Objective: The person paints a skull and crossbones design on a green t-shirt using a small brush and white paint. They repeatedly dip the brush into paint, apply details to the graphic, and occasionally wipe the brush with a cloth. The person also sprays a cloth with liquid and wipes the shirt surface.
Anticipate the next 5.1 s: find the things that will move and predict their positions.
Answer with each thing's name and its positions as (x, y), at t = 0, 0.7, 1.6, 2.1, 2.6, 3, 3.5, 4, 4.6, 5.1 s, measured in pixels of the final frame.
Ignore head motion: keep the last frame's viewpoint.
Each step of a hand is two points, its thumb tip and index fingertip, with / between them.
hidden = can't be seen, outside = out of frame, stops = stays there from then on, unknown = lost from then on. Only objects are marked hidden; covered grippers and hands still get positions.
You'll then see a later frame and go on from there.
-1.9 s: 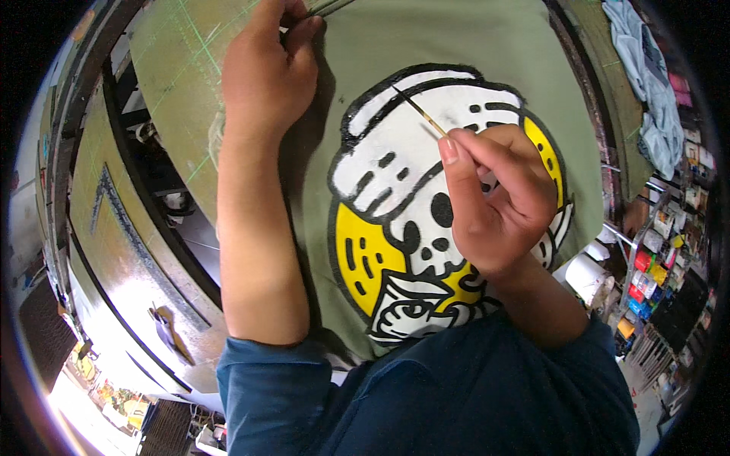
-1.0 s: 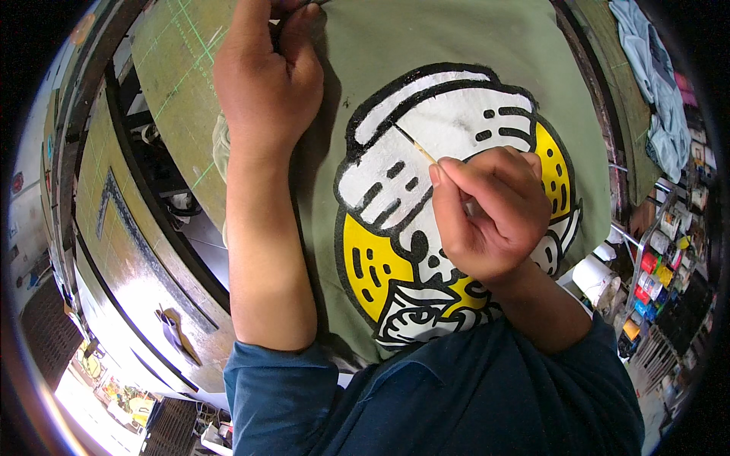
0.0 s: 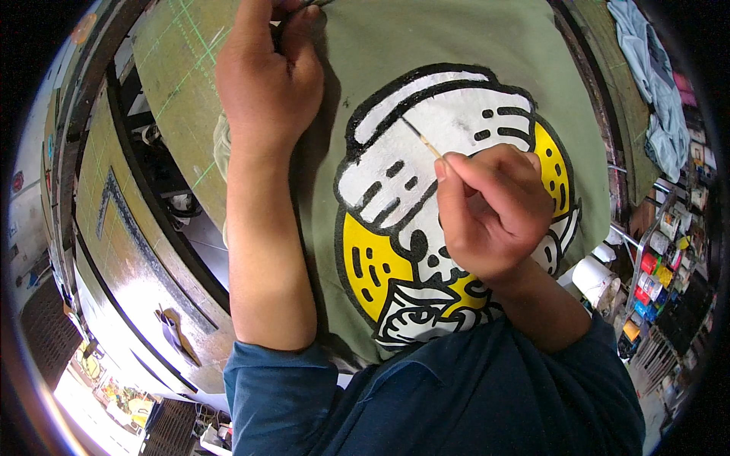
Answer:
thin paintbrush: (432, 148) (448, 130) (448, 130) (439, 136) (439, 133) (426, 150) (420, 161) (422, 160) (407, 170) (419, 162)
right hand: (452, 163)/(447, 154) (463, 150)/(462, 141) (462, 148)/(461, 143) (457, 148)/(455, 144) (456, 148)/(457, 142) (448, 164)/(442, 158) (443, 172)/(438, 165) (444, 173)/(440, 162) (428, 184)/(430, 182) (434, 180)/(440, 180)

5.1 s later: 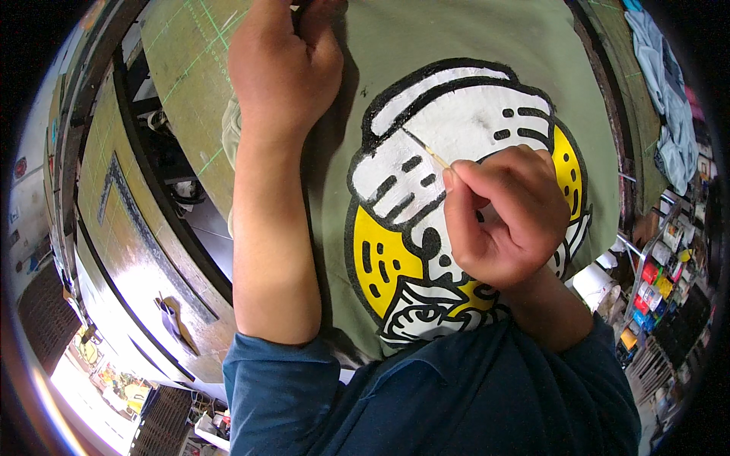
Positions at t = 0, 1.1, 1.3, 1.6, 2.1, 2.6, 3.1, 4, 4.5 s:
thin paintbrush: (437, 157) (477, 126) (464, 131) (467, 130) (480, 119) (472, 121) (524, 120) (466, 138) (450, 143)
right hand: (451, 177)/(457, 178) (486, 143)/(491, 143) (483, 148)/(483, 145) (478, 147)/(484, 147) (490, 136)/(491, 130) (484, 140)/(484, 134) (528, 137)/(540, 132) (477, 158)/(484, 158) (472, 156)/(470, 148)

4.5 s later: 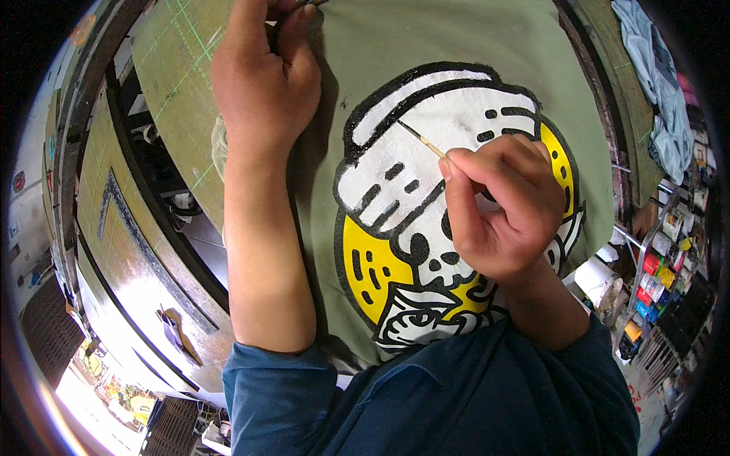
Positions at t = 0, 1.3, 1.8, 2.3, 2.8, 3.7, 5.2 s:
thin paintbrush: (433, 148) (472, 130) (524, 92) (511, 98) (513, 99) (514, 99) (510, 105)
right hand: (457, 161)/(454, 153) (489, 147)/(481, 142) (534, 102)/(533, 88) (528, 106)/(526, 90) (526, 107)/(524, 91) (526, 109)/(528, 94) (528, 111)/(525, 101)

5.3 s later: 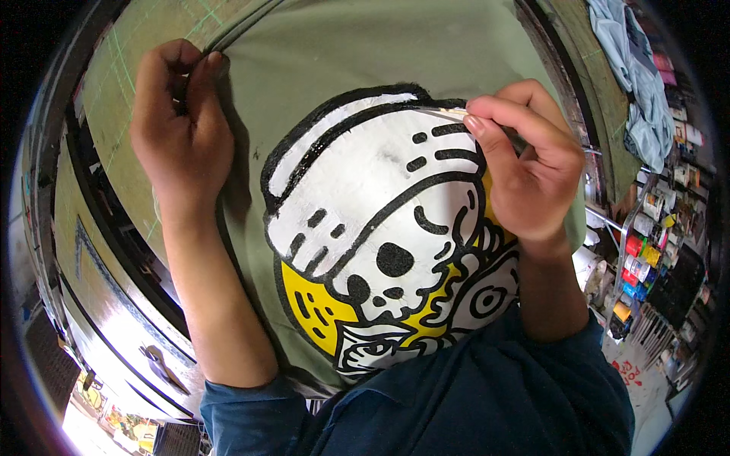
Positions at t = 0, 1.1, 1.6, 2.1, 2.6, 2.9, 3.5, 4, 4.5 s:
thin paintbrush: (455, 111) (465, 106) (458, 105) (488, 111) (470, 110) (457, 108) (459, 104) (395, 146) (387, 151)
right hand: (477, 115)/(472, 104) (480, 113)/(482, 102) (474, 112)/(476, 102) (504, 117)/(508, 105) (483, 117)/(487, 106) (472, 116)/(473, 109) (476, 132)/(474, 111) (410, 164)/(411, 145) (403, 166)/(400, 152)

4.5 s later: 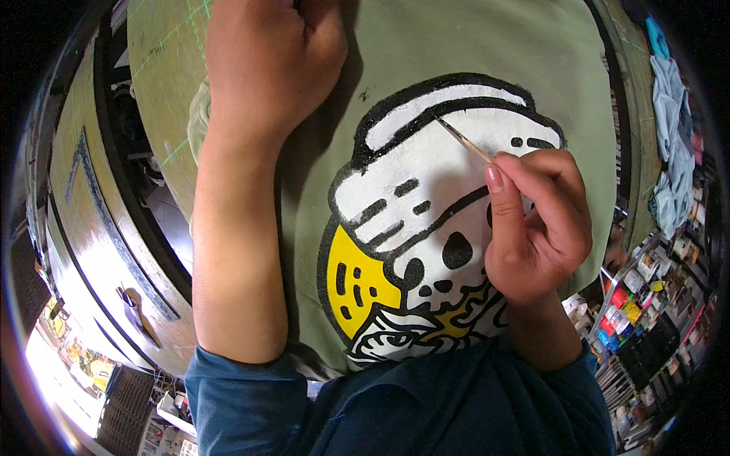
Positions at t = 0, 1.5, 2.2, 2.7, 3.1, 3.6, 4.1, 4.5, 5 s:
thin paintbrush: (478, 150) (474, 158) (460, 159) (453, 161) (451, 168) (470, 165) (548, 127) (534, 130) (528, 130)
right hand: (486, 170)/(494, 156) (484, 178)/(493, 163) (469, 180)/(478, 169) (462, 183)/(469, 170) (462, 186)/(467, 174) (483, 187)/(486, 171) (555, 139)/(563, 128) (544, 141)/(551, 133) (534, 143)/(544, 133)

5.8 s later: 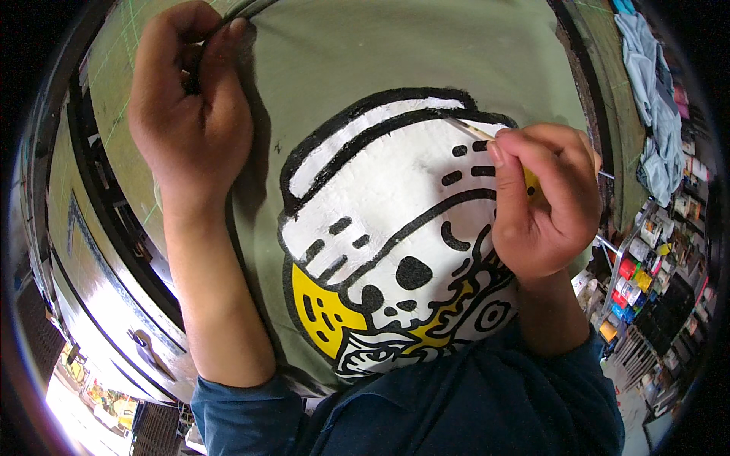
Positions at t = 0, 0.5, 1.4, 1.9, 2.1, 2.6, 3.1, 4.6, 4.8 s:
thin paintbrush: (480, 133) (475, 136) (479, 134) (475, 131) (482, 133) (476, 132) (449, 139) (473, 138) (473, 136)
right hand: (490, 147)/(492, 138) (496, 148)/(494, 142) (494, 147)/(494, 143) (493, 144)/(493, 138) (495, 145)/(496, 139) (495, 147)/(493, 139) (480, 148)/(476, 141) (498, 151)/(496, 144) (496, 151)/(494, 143)

